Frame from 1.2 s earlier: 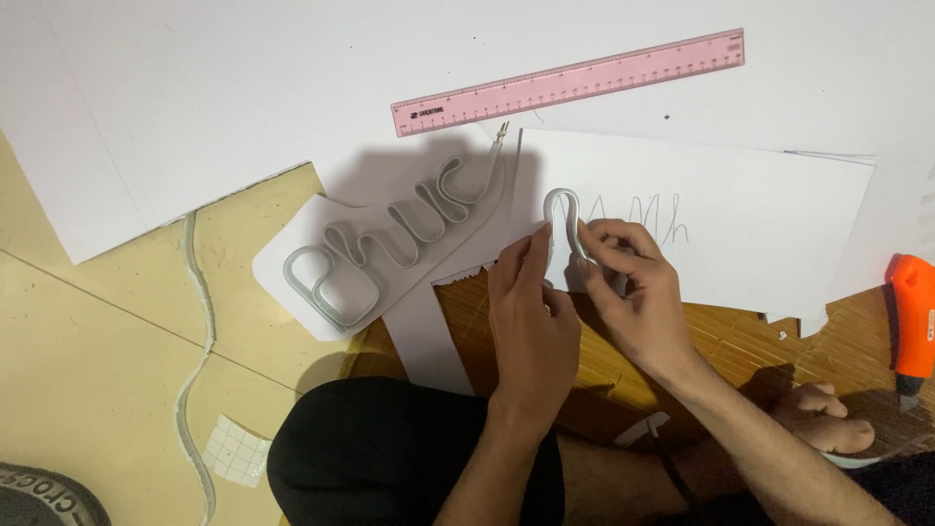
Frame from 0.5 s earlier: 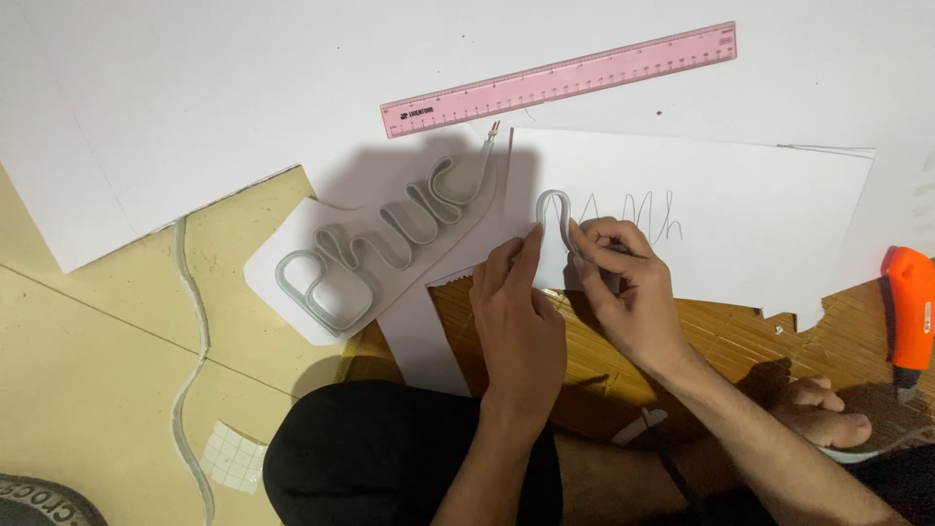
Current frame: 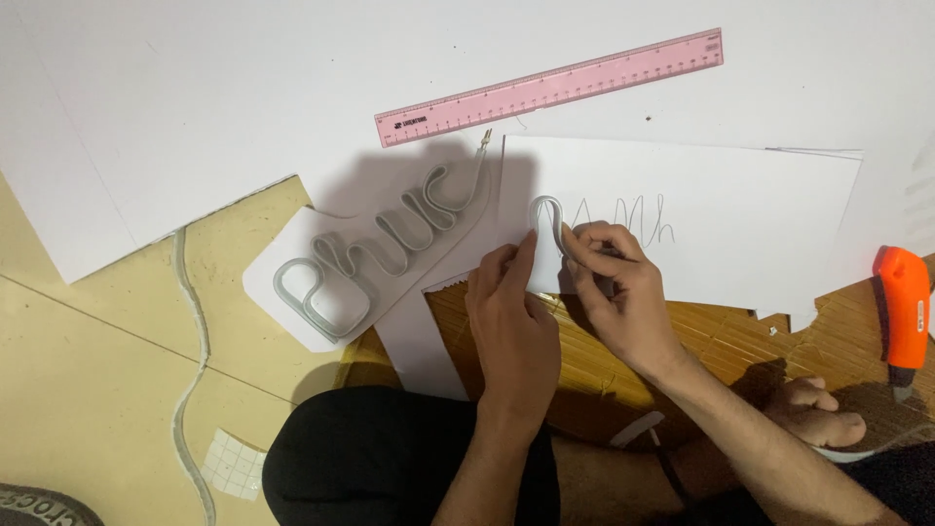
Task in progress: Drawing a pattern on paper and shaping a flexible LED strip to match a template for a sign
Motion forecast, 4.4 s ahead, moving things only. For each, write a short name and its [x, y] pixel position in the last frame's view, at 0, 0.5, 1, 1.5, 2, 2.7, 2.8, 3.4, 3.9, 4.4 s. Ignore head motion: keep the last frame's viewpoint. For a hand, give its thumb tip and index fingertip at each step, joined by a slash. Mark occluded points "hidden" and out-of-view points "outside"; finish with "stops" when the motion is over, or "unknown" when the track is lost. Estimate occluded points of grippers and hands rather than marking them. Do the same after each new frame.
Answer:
flexible white LED strip: [546, 199] [547, 199] [544, 198] [545, 199] [555, 214] [556, 235] [556, 234] [572, 223] [549, 224] [545, 218]
left hand: [527, 293]/[534, 236] [526, 292]/[530, 235] [526, 292]/[526, 233] [526, 289]/[527, 232] [529, 297]/[530, 247] [522, 266]/[517, 255] [521, 264]/[518, 253] [541, 257]/[538, 235] [534, 252]/[526, 235] [532, 250]/[523, 231]
right hand: [571, 269]/[559, 231] [567, 269]/[561, 235] [558, 273]/[564, 242] [555, 273]/[565, 246] [583, 284]/[578, 229] [622, 288]/[609, 264] [619, 290]/[606, 266] [620, 268]/[606, 230] [579, 261]/[568, 243] [566, 247]/[559, 224]

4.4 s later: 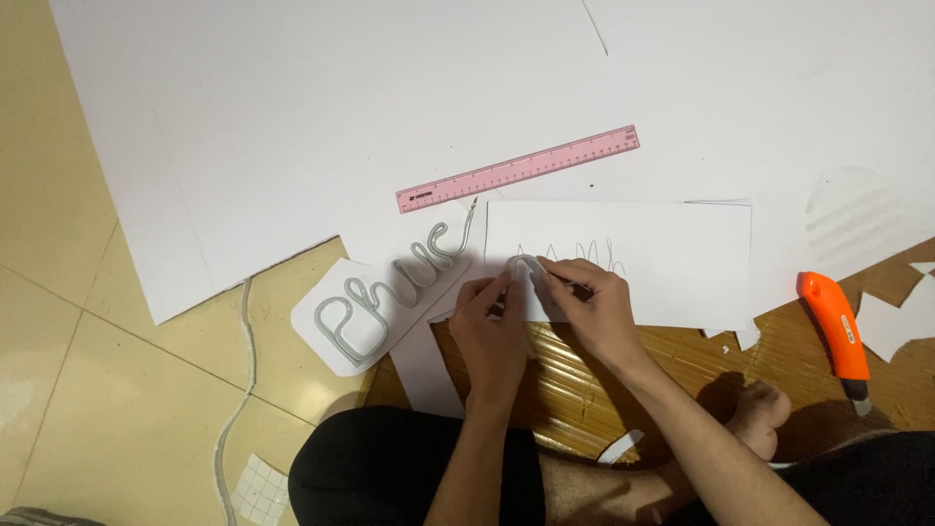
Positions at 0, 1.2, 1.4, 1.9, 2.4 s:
flexible white LED strip: [524, 259] [525, 237] stops
left hand: [514, 284]/[507, 270] [521, 261]/[519, 247] stops

